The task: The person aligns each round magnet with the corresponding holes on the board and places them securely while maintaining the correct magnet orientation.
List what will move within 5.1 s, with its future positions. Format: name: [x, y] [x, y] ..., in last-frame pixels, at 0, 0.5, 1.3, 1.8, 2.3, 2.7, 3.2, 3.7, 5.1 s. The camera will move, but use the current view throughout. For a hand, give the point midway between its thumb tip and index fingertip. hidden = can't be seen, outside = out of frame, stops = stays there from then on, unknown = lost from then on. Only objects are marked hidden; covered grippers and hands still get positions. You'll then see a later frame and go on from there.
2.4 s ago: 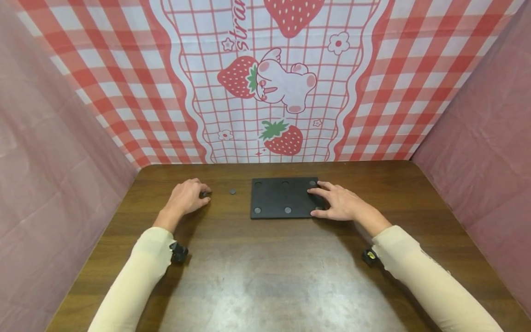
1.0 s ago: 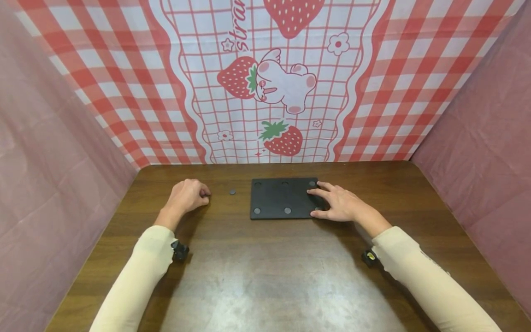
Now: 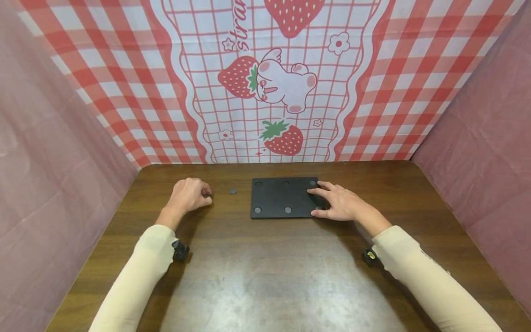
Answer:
small round gray magnet: [206, 195] [207, 192] [213, 189] [218, 189] [224, 187] [228, 186] [235, 186] [239, 184] [250, 182]
left hand: [216, 196] [216, 193] [223, 190] [228, 189] [233, 188] [238, 186] [244, 186] [248, 184] [260, 181]

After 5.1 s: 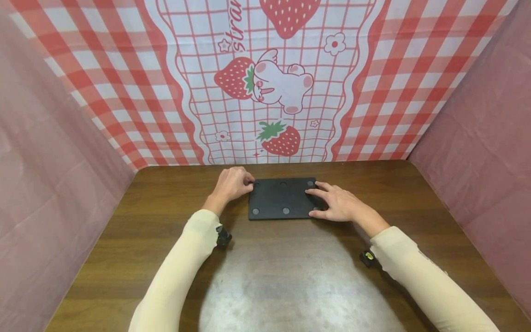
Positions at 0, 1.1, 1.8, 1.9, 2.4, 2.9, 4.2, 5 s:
left hand: [258, 182] [263, 182] [264, 183] [263, 184] [261, 182] [257, 183] [242, 185] [240, 189]

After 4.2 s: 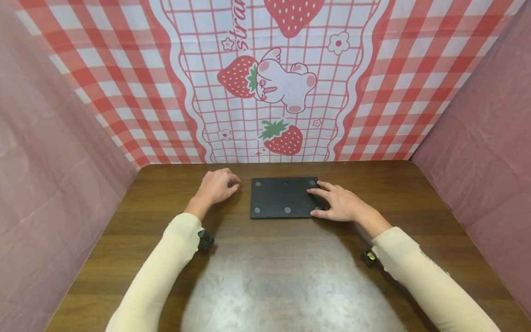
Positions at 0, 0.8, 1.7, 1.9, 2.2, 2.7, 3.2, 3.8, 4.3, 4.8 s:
small round gray magnet: hidden [232, 190] [232, 191] [232, 191] [231, 190] [230, 189] [229, 189] [233, 187] [238, 185] [243, 186]

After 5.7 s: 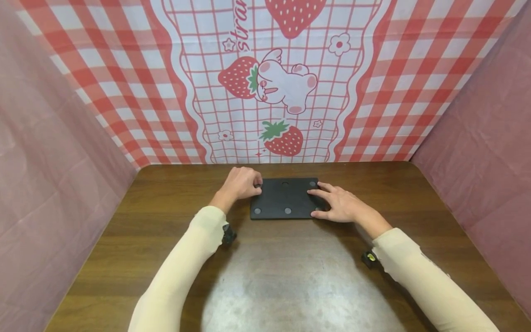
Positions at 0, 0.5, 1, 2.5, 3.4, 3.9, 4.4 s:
small round gray magnet: [256, 186] [264, 186] [269, 184] [284, 183] stops
left hand: [265, 186] [272, 186] [277, 184] [292, 183] [293, 183] [291, 184] [286, 183]

